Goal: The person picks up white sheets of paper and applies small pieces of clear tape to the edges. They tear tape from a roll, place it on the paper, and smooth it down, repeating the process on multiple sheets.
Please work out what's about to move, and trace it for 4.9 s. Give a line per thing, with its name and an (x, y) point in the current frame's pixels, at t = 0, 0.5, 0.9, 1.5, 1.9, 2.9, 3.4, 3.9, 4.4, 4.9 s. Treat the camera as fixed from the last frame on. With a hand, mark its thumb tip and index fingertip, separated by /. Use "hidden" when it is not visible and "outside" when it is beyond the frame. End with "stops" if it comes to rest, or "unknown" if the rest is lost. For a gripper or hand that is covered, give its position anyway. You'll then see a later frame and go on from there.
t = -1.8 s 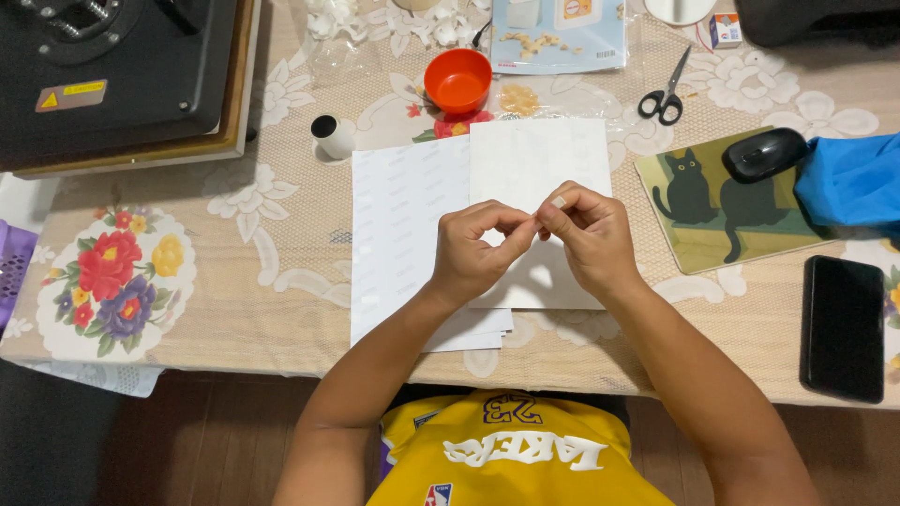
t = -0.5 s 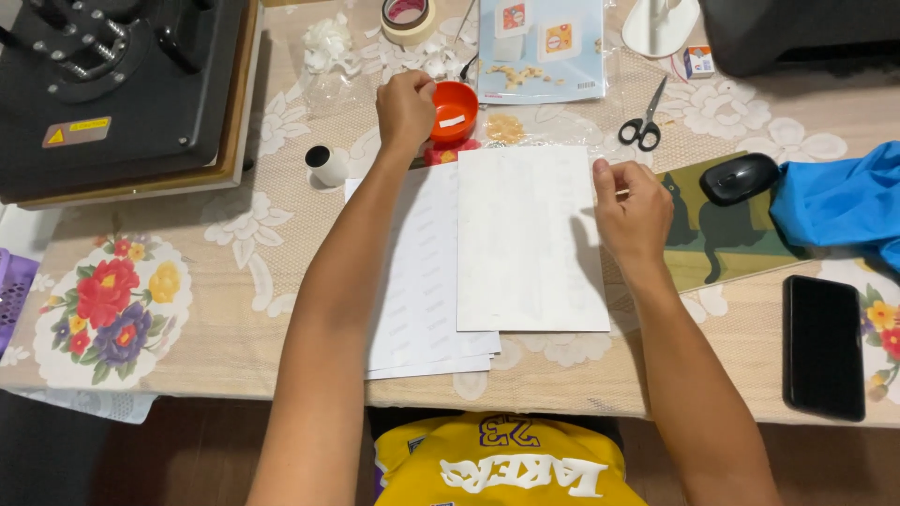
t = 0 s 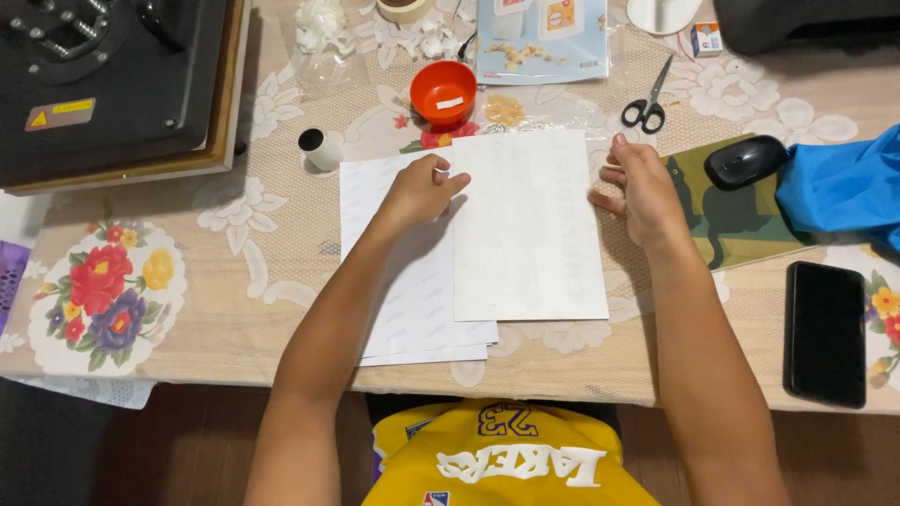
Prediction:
white sheet with faint mirrored Chevrolet print: (526, 225) (529, 224) (523, 227) (523, 226) (527, 229) (484, 106) (482, 82) (462, 128) (429, 104) (430, 100)
left hand: (463, 178)/(444, 171) (460, 173)/(437, 169) (461, 169)/(439, 169) (473, 160)/(453, 141) (502, 177)/(497, 122) (355, 52)/(343, 40) (413, 212)/(442, 146) (498, 211)/(502, 196) (496, 203)/(488, 179) (510, 211)/(499, 178)
right hand: (620, 136)/(615, 151) (593, 149)/(603, 158) (585, 158)/(603, 161) (581, 164)/(598, 162) (587, 164)/(603, 159) (605, 162)/(592, 127) (582, 166)/(588, 151) (576, 167)/(614, 134) (554, 204)/(535, 196) (546, 211)/(540, 209)

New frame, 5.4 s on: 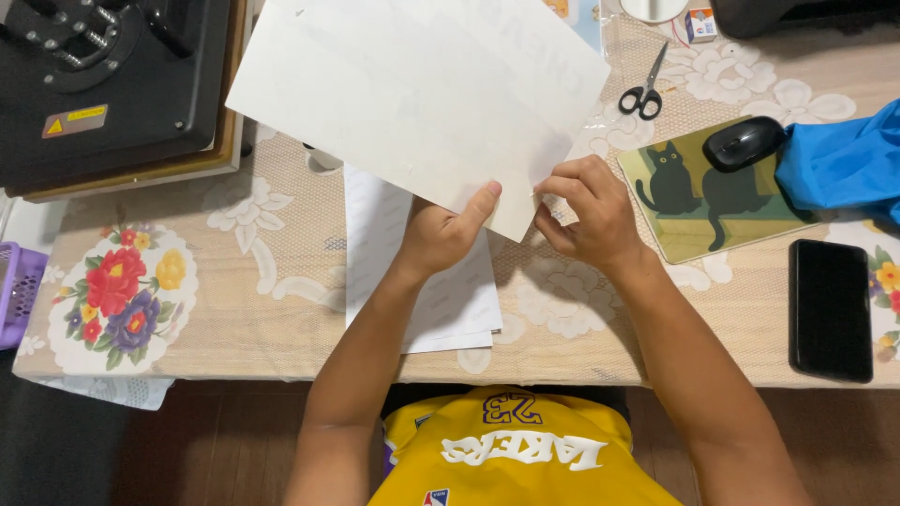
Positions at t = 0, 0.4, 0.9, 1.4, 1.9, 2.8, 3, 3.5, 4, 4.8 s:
white sheet with faint mirrored Chevrolet print: (422, 93) (423, 94) (426, 89) (440, 99) (462, 120) (471, 130) (463, 127) (451, 116) (465, 118) (448, 117)
small strip of whitish tape: (536, 197) (536, 197) (536, 197) hidden hidden (505, 230) (505, 224) stops
left hand: (500, 196)/(485, 159) (514, 202)/(484, 154) (505, 194)/(479, 156) (499, 189)/(477, 155) (493, 192)/(481, 168) (475, 193)/(469, 157) (475, 195)/(468, 160) (481, 195)/(468, 172) (495, 197)/(480, 186) (482, 193)/(468, 175)
right hand: (538, 195)/(538, 187) (534, 196)/(539, 194) (530, 196)/(531, 194) (528, 198)/(528, 202) (523, 208)/(521, 212) (520, 224)/(519, 229) (512, 225)/(518, 217) (517, 213)/(512, 218) (526, 218)/(520, 225) (512, 221)/(507, 220)

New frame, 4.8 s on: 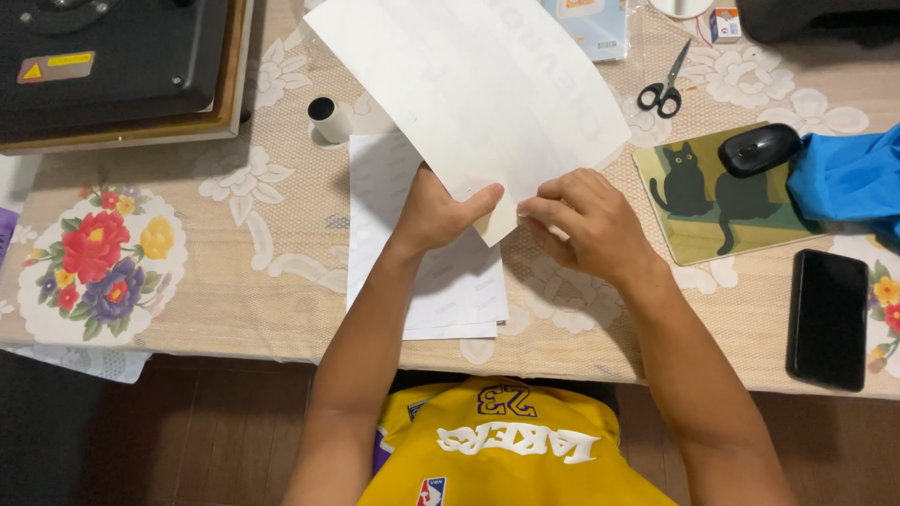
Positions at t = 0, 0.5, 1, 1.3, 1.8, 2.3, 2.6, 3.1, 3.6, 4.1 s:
white sheet with faint mirrored Chevrolet print: (475, 96) (486, 101) (494, 111) (524, 123) (561, 136) (572, 144) (473, 114) (528, 209) (531, 226) (531, 226)
small strip of whitish tape: (522, 214) (526, 218) (528, 220) (533, 226) (553, 227) (574, 227) (587, 227) (583, 236) (589, 215) (545, 184)
left hand: (505, 179)/(491, 160) (495, 177)/(481, 145) (486, 168)/(482, 123) (490, 175)/(492, 132) (516, 193)/(527, 140) (515, 194)/(524, 133) (502, 192)/(493, 145) (594, 248)/(596, 240) (578, 301)/(580, 284) (416, 3)/outside
right hand: (529, 211)/(525, 209) (547, 208)/(532, 216) (548, 212)/(525, 223) (547, 230)/(528, 231) (550, 224)/(544, 233) (556, 205)/(560, 219) (572, 240)/(600, 244) (580, 246)/(589, 239) (590, 229)/(601, 213) (547, 195)/(553, 178)

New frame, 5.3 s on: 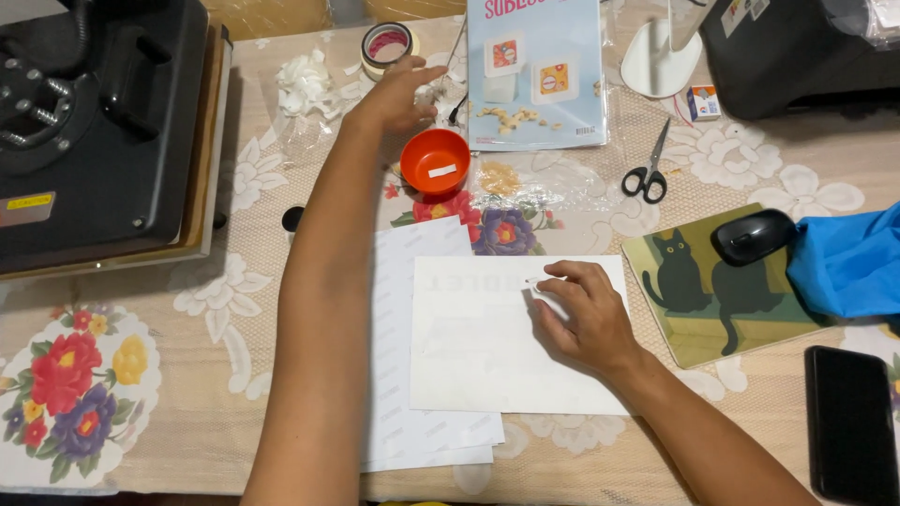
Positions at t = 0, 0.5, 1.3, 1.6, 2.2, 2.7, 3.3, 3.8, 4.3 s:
small strip of whitish tape: (532, 284) (531, 286) (531, 288) (532, 289) (532, 293) (533, 294) (533, 292) (547, 292) (552, 349)
left hand: (432, 113)/(444, 68) (415, 86)/(422, 84) (403, 63)/(405, 66) (394, 63)/(403, 71) (391, 65)/(398, 73) (383, 78)/(382, 95) (377, 63)/(381, 65) (401, 111)/(399, 80) (511, 323)/(510, 306)
right hand: (539, 302)/(543, 286) (539, 303)/(542, 287) (539, 301)/(541, 286) (537, 301)/(540, 288) (537, 301)/(541, 288) (535, 302)/(540, 289) (534, 301)/(541, 287) (546, 296)/(553, 287) (549, 356)/(568, 345)

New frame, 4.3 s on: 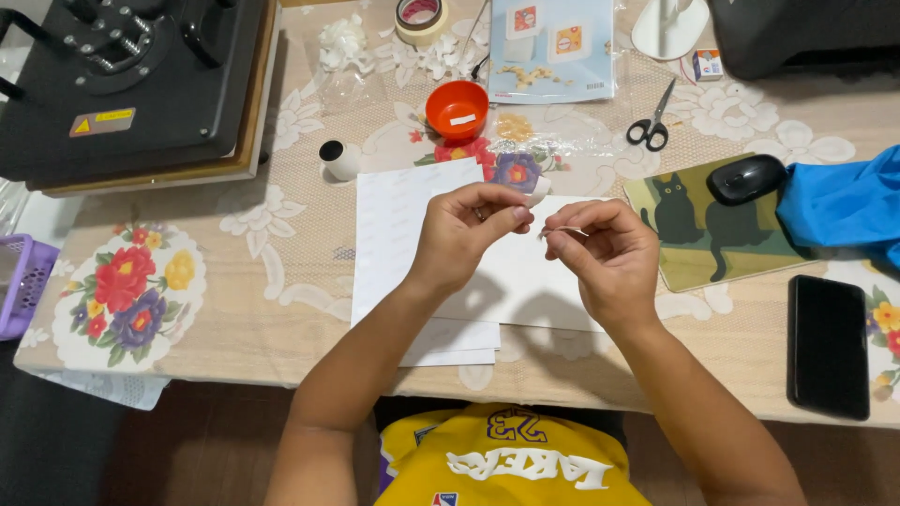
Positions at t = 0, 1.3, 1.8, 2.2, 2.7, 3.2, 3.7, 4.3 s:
small strip of whitish tape: (557, 231) (551, 238) (551, 238) (552, 237) (551, 244) (555, 245) (552, 249) (550, 254)
left hand: (522, 212)/(522, 199) (522, 247)/(516, 220) (520, 245)/(514, 222) (526, 250)/(520, 225) (527, 255)/(519, 224) (527, 258)/(521, 229) (524, 257)/(508, 222) (533, 260)/(508, 233)
right hand: (554, 236)/(571, 229) (537, 241)/(567, 236) (535, 240)/(565, 238) (534, 241)/(569, 238) (534, 251)/(561, 244) (537, 254)/(562, 257) (537, 256)/(560, 263) (545, 254)/(573, 264)

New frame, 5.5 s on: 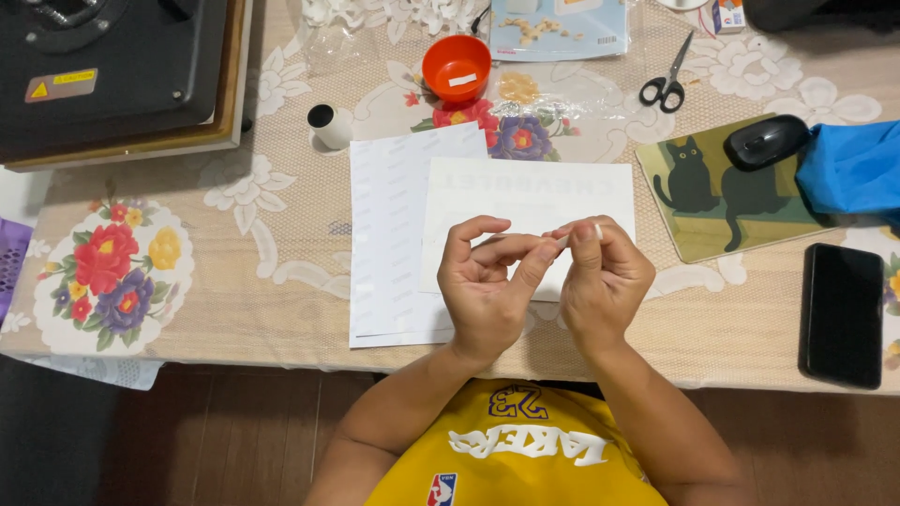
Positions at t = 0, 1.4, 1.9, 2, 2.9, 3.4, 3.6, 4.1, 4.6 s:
white sheet with faint mirrored Chevrolet print: (529, 229) (529, 229) (529, 229) (529, 229) (529, 229) (521, 222) (510, 227) (537, 196) (495, 128)
small strip of whitish tape: (571, 239) (561, 239) (564, 245) (567, 244) (474, 75) (474, 75) (474, 75) (474, 75) hidden
left hand: (552, 252)/(510, 227) (541, 271)/(529, 231) (559, 255)/(553, 250) (559, 257)/(555, 251) (429, 33)/(441, 41) (484, 213)/(486, 148) (480, 217)/(484, 160) (487, 158)/(466, 101) (504, 313)/(536, 267)
right hand: (585, 222)/(561, 240) (581, 219)/(559, 242) (578, 224)/(560, 254) (585, 221)/(561, 247) (636, 293)/(636, 283) (656, 272)/(665, 247) (636, 259)/(640, 225) (599, 195)/(593, 182) (623, 118)/(620, 101)

